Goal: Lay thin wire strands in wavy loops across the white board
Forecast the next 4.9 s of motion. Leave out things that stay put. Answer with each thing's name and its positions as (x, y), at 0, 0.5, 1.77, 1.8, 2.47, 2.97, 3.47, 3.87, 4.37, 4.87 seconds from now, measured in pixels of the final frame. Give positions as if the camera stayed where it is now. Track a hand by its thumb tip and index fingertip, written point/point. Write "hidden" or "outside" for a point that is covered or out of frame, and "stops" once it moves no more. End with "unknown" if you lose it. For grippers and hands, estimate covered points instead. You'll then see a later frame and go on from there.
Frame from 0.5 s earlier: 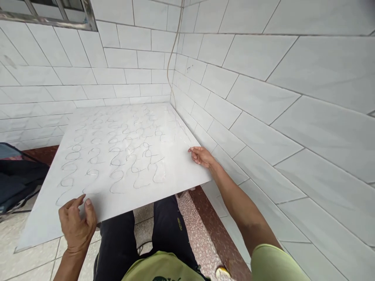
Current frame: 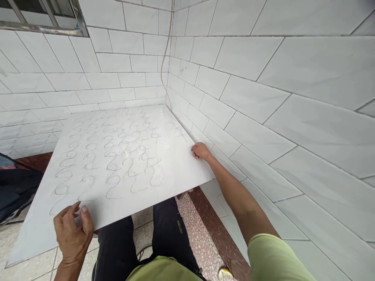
thin wire strand: hidden hidden hidden hidden hidden hidden (158, 139) (165, 144) (144, 181) (139, 193)
left hand: (88, 211)/(81, 199) (88, 210)/(81, 200) (91, 209)/(86, 201) (92, 208)/(87, 199) (167, 214)/(167, 212) (138, 229)/(143, 229) (127, 228)/(130, 220) (118, 218)/(120, 209) (128, 186)/(133, 179) (127, 195)/(132, 188)
right hand: (191, 148)/(192, 150) (197, 149)/(197, 151) (193, 156)/(192, 154) (191, 157)/(190, 155) outside (149, 160)/(149, 159) (162, 144)/(159, 143) (166, 141)/(166, 143) (147, 181)/(151, 180) (143, 184)/(145, 186)

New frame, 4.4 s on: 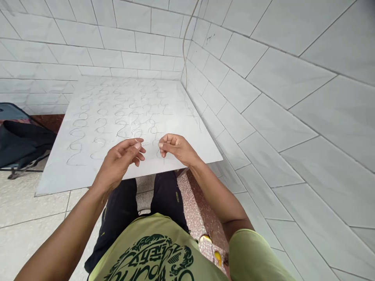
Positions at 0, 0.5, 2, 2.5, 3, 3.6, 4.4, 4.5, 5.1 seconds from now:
thin wire strand: (155, 145) (149, 155) (143, 159) (145, 159) (150, 163) (146, 160) (144, 161) (141, 162) (133, 163)
left hand: (142, 145)/(145, 141) (140, 153)/(144, 149) (139, 153)/(142, 155) (133, 151)/(139, 151) (145, 157)/(146, 166) (142, 166)/(143, 168) (134, 168)/(134, 171) (129, 165)/(130, 167) (127, 157)/(126, 161)
right hand: (158, 144)/(161, 146) (153, 148)/(154, 151) (147, 164)/(141, 164) (147, 160)/(149, 162) (156, 162)/(152, 147) (152, 159)/(160, 162) (151, 152)/(153, 162) (155, 150)/(152, 163) (138, 170)/(141, 166)

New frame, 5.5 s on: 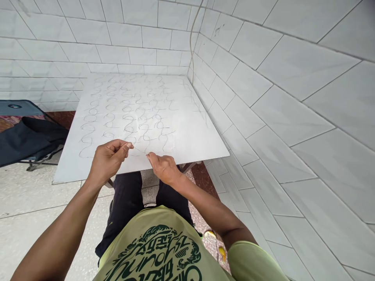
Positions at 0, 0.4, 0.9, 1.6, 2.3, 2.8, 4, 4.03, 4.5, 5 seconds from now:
thin wire strand: (141, 151) (144, 155) (144, 154) (143, 148) (144, 149) (144, 150) (144, 152) (144, 152) (144, 154) (151, 156)
left hand: (132, 146)/(132, 149) (132, 146)/(131, 150) (126, 143)/(125, 147) (140, 144)/(139, 151) (139, 144)/(141, 148) (134, 138)/(137, 141) (129, 142)/(131, 145) (129, 142)/(131, 145) (128, 143)/(130, 146) (133, 149)/(134, 150)
right hand: (148, 160)/(151, 159) (155, 166)/(156, 166) (165, 161)/(166, 154) (147, 159)/(145, 148) (147, 160)/(148, 146) (157, 158)/(150, 161) (160, 160)/(156, 163) (160, 160)/(156, 164) (159, 163)/(156, 166) (171, 168)/(167, 167)

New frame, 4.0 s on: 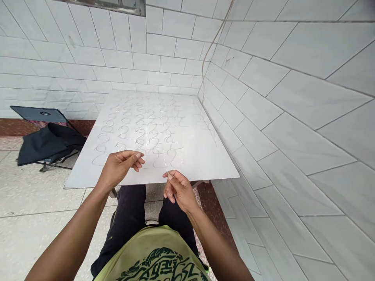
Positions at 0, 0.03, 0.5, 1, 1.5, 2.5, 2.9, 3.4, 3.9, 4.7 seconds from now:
thin wire strand: (155, 165) (155, 166) (155, 167) (161, 170) (165, 172) (198, 143) (178, 165) (170, 173) (171, 172) (174, 164)
left hand: (142, 155)/(143, 158) (143, 155)/(144, 157) (141, 155)/(142, 158) (145, 161)/(145, 162) (148, 161)/(149, 164) (137, 174)/(133, 164) (157, 156)/(163, 155) (168, 161)/(164, 159) (166, 158)/(161, 155) (159, 155)/(165, 149)
right hand: (170, 175)/(165, 178) (170, 175)/(165, 178) (169, 178)/(165, 181) (179, 184)/(174, 182) (185, 184)/(181, 181) (205, 159)/(202, 158) (192, 175)/(188, 171) (176, 184)/(172, 181) (178, 184)/(175, 181) (186, 179)/(183, 185)

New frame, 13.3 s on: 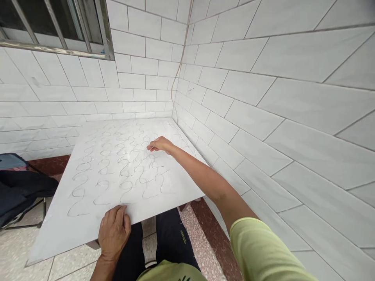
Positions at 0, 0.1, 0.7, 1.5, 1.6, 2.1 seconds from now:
thin wire strand: (148, 150) (146, 151) (132, 183) (143, 193) (144, 193) (140, 195)
left hand: (124, 214)/(125, 208) (123, 213)/(125, 208) (117, 184)/(119, 177) (131, 193)/(130, 194) (132, 194)/(132, 195) (122, 194)/(124, 195)
right hand: (149, 147)/(150, 148) (149, 147)/(149, 149) (140, 183)/(145, 191) (153, 190)/(151, 194) (153, 190)/(153, 194) (155, 197)/(154, 201)

